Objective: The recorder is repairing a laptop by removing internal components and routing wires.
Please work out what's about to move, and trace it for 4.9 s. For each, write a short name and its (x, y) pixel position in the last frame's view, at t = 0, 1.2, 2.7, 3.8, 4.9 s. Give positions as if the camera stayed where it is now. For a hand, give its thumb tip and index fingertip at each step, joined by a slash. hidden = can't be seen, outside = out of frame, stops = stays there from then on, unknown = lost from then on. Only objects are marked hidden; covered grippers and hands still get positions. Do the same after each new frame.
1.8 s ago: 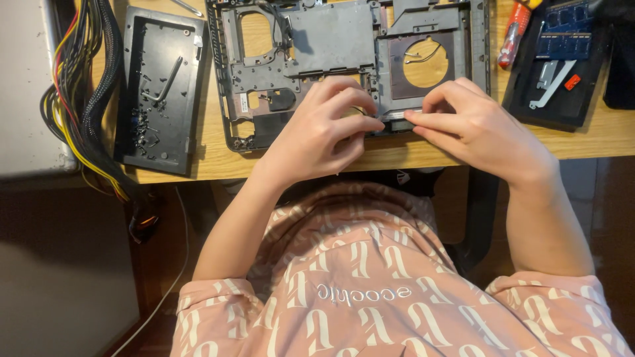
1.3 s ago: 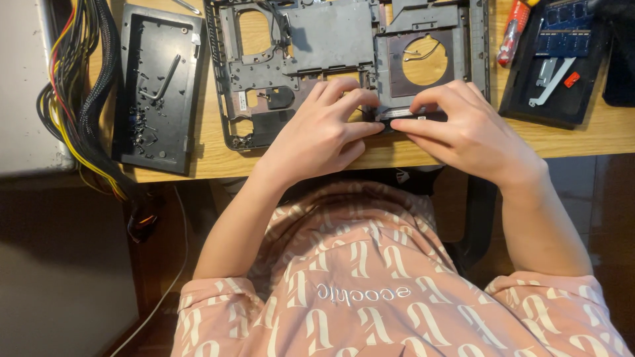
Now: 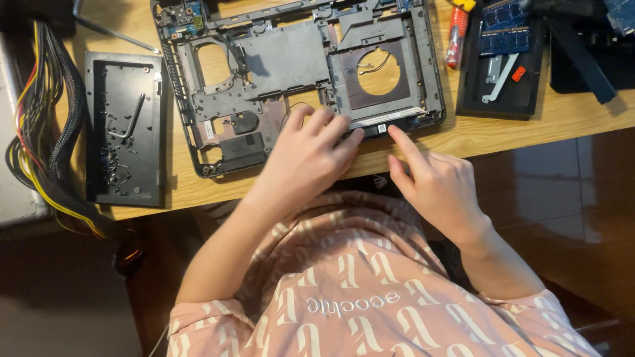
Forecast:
thin black speaker wire: (288, 105) (299, 128) (352, 83) (323, 136) (324, 133)
left hand: (350, 157)/(361, 133) (262, 172)/(253, 166) (344, 97)/(340, 89) (333, 141)/(314, 136) (333, 139)/(322, 129)
right hand: (393, 158)/(391, 128) (394, 129)/(407, 130) (489, 77)/(493, 74) outside outside

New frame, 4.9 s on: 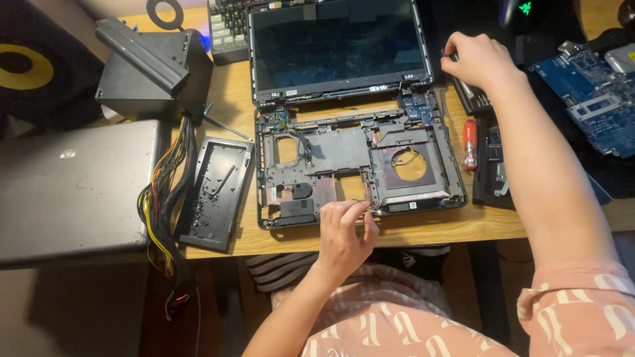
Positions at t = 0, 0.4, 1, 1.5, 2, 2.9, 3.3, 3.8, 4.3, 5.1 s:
silver precision screwdriver: (463, 91) (463, 91) (466, 86) (499, 71) (455, 135) (386, 236) (391, 236) (408, 234) (417, 234) (431, 195)
thin black speaker wire: (363, 206) (363, 204) (362, 203) (349, 205) stops
left hand: (368, 214)/(362, 203) (367, 213)/(362, 203) (367, 212)/(362, 202) (355, 217)/(349, 197) (401, 264)/(397, 252) (344, 234)/(349, 230) (348, 234)/(353, 227) (367, 243)/(364, 236) (360, 243)/(360, 246) (233, 220)/(228, 213)
right hand: (444, 62)/(452, 50) (448, 59)/(457, 52) (450, 63)/(456, 52) (476, 31)/(479, 29) (412, 259)/(414, 245) (398, 247)/(397, 231) (394, 246)/(394, 228) (402, 243)/(396, 233) (401, 234)/(394, 232) (406, 194)/(405, 205)

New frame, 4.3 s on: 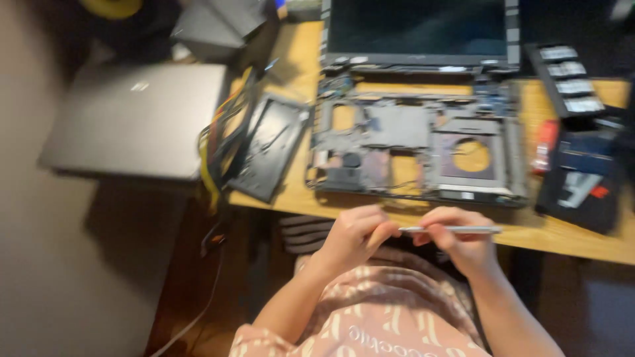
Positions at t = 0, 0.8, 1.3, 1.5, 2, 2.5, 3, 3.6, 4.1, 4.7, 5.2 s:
silver precision screwdriver: (449, 230) (475, 193) (477, 206) (480, 208) (474, 202) (474, 199) (460, 204) (452, 206) (450, 207) (444, 200) (412, 211)
left hand: (391, 225)/(390, 227) (271, 179)/(267, 171) (267, 170)/(265, 172) (269, 171)/(265, 170) (266, 167)/(261, 159) (262, 138)/(260, 141) (267, 134)/(263, 130) (276, 144)/(269, 142) (275, 144)/(268, 148) (283, 150)/(277, 147) (355, 210)/(354, 203)
right hand: (433, 226)/(425, 223) (448, 187)/(444, 198) (453, 197)/(448, 202) (456, 198)/(452, 206) (454, 196)/(453, 204) (450, 194)/(449, 202) (436, 194)/(432, 199) (429, 199)/(424, 202) (427, 202)/(421, 204) (426, 194)/(419, 197) (390, 212)/(384, 207)

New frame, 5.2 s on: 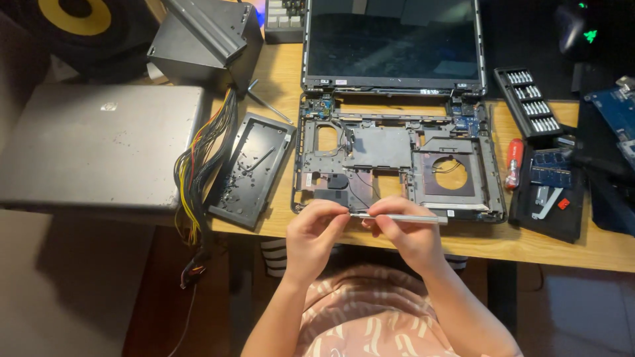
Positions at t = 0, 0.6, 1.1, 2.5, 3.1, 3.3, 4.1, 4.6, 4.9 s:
silver precision screwdriver: (399, 217) (403, 215) (402, 215) (444, 215) (437, 212) (442, 210) (387, 200) (376, 204) (368, 207)
left hand: (345, 218)/(343, 212) (341, 221)/(336, 214) (347, 222)/(345, 215) (393, 223)/(390, 209) (391, 222)/(387, 204) (369, 217)/(366, 203) (327, 238)/(331, 216) stops
right hand: (379, 219)/(372, 215) (381, 215)/(375, 211) (379, 217)/(374, 211) (423, 211)/(414, 213) (422, 211)/(413, 211) (425, 208)/(417, 209) (365, 210)/(364, 209) (354, 210)/(357, 209) (349, 214)/(353, 210)

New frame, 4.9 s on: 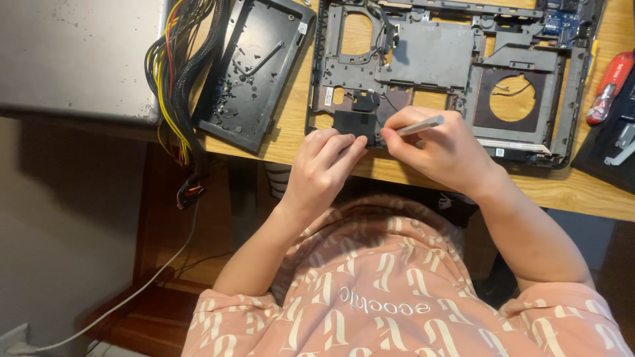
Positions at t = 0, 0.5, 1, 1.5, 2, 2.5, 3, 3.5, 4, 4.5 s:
silver precision screwdriver: (413, 128) (398, 118) hidden hidden hidden hidden hidden hidden hidden hidden
left hand: (354, 158)/(361, 138) (356, 134)/(359, 116) (407, 118)/(407, 100) (401, 130)/(402, 113) (401, 130)/(402, 113) (404, 139)/(406, 124) (406, 138)/(406, 120) (411, 142)/(411, 124) (404, 142)/(403, 125) (402, 131)/(395, 116)
right hand: (386, 136)/(391, 130) (374, 137)/(385, 130) (380, 137)/(392, 123) (379, 140)/(393, 124) (387, 141)/(397, 124) (383, 146)/(403, 128) (386, 143)/(405, 124) (381, 145)/(404, 126) (378, 146)/(403, 128) (373, 133)/(405, 122)

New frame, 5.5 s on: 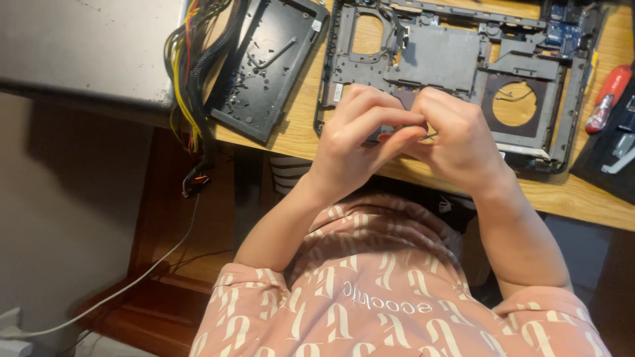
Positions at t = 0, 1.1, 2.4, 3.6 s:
left hand: (418, 133)/(411, 117) (266, 38)/(263, 38) (265, 33)/(261, 34) (349, 75)/(366, 76)
right hand: (397, 139)/(417, 124) (482, 93)/(479, 102) (480, 96)/(477, 107) (493, 106)/(473, 103)

